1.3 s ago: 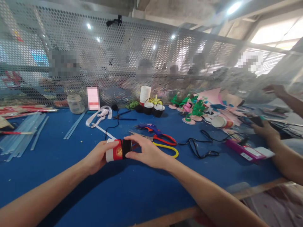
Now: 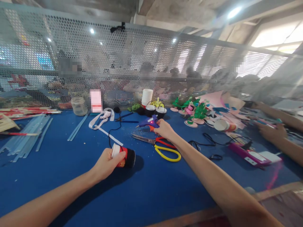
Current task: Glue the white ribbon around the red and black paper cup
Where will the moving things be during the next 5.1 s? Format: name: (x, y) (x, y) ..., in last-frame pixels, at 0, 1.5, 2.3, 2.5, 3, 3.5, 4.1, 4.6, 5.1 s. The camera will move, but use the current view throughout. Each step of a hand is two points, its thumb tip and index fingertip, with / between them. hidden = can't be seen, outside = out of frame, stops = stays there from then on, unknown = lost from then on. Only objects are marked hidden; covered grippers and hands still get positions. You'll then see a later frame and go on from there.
blue hot glue gun: (150, 123) (148, 151) (147, 153) (147, 151) (149, 146) (151, 148) (150, 142) (150, 143) (150, 151)
left hand: (128, 152)/(123, 162) (124, 146)/(122, 155) (124, 146)/(122, 154) (125, 146)/(122, 155) (126, 151)/(119, 162) (126, 152)/(118, 162) (126, 155)/(121, 166) (126, 154)/(120, 166) (126, 148)/(120, 159)
right hand: (153, 130)/(154, 124) (149, 157)/(152, 159) (150, 159)/(152, 162) (149, 157)/(152, 160) (149, 155)/(154, 160) (150, 157)/(160, 162) (149, 151)/(156, 156) (149, 152)/(157, 158) (151, 158)/(154, 162)

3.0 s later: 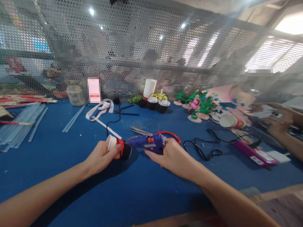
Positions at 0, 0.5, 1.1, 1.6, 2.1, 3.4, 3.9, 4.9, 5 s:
red and black paper cup: (119, 149) (119, 149) (120, 150) (120, 149) (119, 148) (120, 149) (120, 148) (122, 154) (123, 156)
blue hot glue gun: (149, 143) (151, 144) (150, 138) (150, 139) (149, 148) (148, 139) (148, 132) (155, 125) (155, 125)
left hand: (122, 146)/(114, 157) (122, 147)/(113, 158) (123, 150)/(116, 162) (122, 150)/(115, 161) (122, 143)/(115, 155) (122, 147)/(115, 160) (122, 149)/(115, 161) (124, 158)/(118, 170) (125, 160)/(119, 171)
right hand: (148, 152)/(154, 157) (149, 154)/(160, 160) (148, 148)/(156, 153) (148, 148)/(156, 155) (151, 155)/(153, 159) (146, 148)/(156, 156) (147, 140)/(151, 144) (123, 142)/(125, 141) (121, 147)/(122, 146)

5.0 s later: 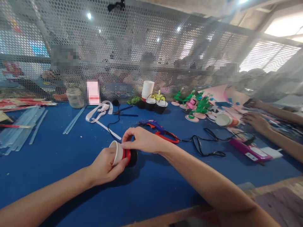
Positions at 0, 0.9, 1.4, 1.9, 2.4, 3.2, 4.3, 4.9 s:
red and black paper cup: (124, 155) (125, 154) (125, 154) (125, 154) (124, 154) (120, 147) (118, 150) (120, 151)
blue hot glue gun: (152, 125) (152, 125) (152, 125) (152, 125) (152, 125) (152, 125) (152, 125) (149, 119)
left hand: (125, 159)/(120, 170) (126, 149)/(122, 158) (127, 150)/(124, 163) (127, 152)/(120, 165) (124, 149)/(122, 160) (119, 137)/(121, 144) (122, 141)/(121, 149) (123, 145)/(115, 155)
right hand: (122, 146)/(122, 146) (131, 130)/(128, 127) (129, 133)/(126, 131) (128, 137)/(124, 136) (127, 141)/(123, 140) (127, 156)/(124, 136) (132, 142)/(131, 132) (153, 125)/(154, 120)

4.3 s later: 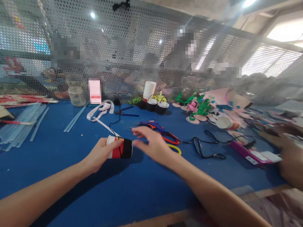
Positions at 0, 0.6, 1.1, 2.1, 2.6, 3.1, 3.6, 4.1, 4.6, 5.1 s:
blue hot glue gun: (153, 125) (150, 119) (152, 131) (145, 150) (144, 156) (144, 153) (148, 140) (149, 137) stops
left hand: (123, 140)/(122, 148) (124, 143)/(116, 154) (120, 139)/(119, 148) (120, 140)/(121, 147) (120, 140)/(120, 147) (121, 141)/(124, 148) (122, 142)/(122, 151) (122, 143)/(116, 153) stops
right hand: (133, 141)/(133, 131) (154, 126)/(155, 120) (147, 142)/(146, 144) (145, 156)/(152, 161) (145, 161)/(149, 165) (145, 158)/(153, 163) (145, 150)/(152, 156) (147, 147)/(155, 155) stops

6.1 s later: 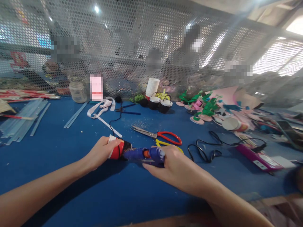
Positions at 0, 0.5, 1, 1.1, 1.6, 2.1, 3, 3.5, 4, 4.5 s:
red and black paper cup: (119, 148) (119, 148) (121, 147) (120, 147) (120, 148) (121, 149) (126, 157) (125, 155) (122, 151) (119, 149)
blue hot glue gun: (146, 155) (145, 157) (153, 134) (153, 130) (152, 117) (154, 123) stops
black yarn strand: (111, 122) (111, 122) (111, 122) (111, 122) (111, 122) (111, 122) (111, 123) (110, 124) (112, 124) (116, 128)
left hand: (123, 141)/(123, 149) (122, 141)/(123, 148) (121, 140)/(115, 151) (120, 140)/(113, 151) (121, 143)/(112, 154) (122, 149)/(112, 160) (124, 158)/(113, 172) (124, 154)/(114, 167) (123, 143)/(121, 151) (123, 138)/(121, 144)
right hand: (148, 163)/(158, 168) (147, 164)/(153, 167) (150, 144)/(151, 151) (151, 139)/(153, 143) (153, 119)/(156, 126) unknown

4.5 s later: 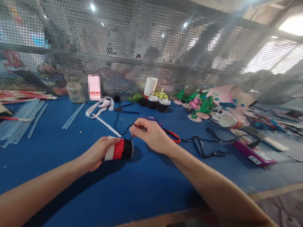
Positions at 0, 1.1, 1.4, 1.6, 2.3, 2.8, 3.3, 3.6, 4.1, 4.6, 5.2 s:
red and black paper cup: (119, 149) (126, 154) (126, 154) (125, 153) (118, 142) stops
left hand: (122, 137)/(121, 143) (128, 148)/(126, 158) (127, 151)/(123, 160) (126, 148)/(125, 157) (116, 133)/(118, 137) (116, 133)/(119, 137) unknown
right hand: (130, 127)/(134, 134) (126, 134)/(132, 139) (126, 136)/(131, 141) (126, 135)/(131, 139) (125, 143)/(124, 133) (125, 143)/(125, 133) (125, 142)/(125, 133) (125, 140)/(126, 133) (125, 140)/(125, 132) (125, 143)/(123, 132) (128, 132)/(129, 125)

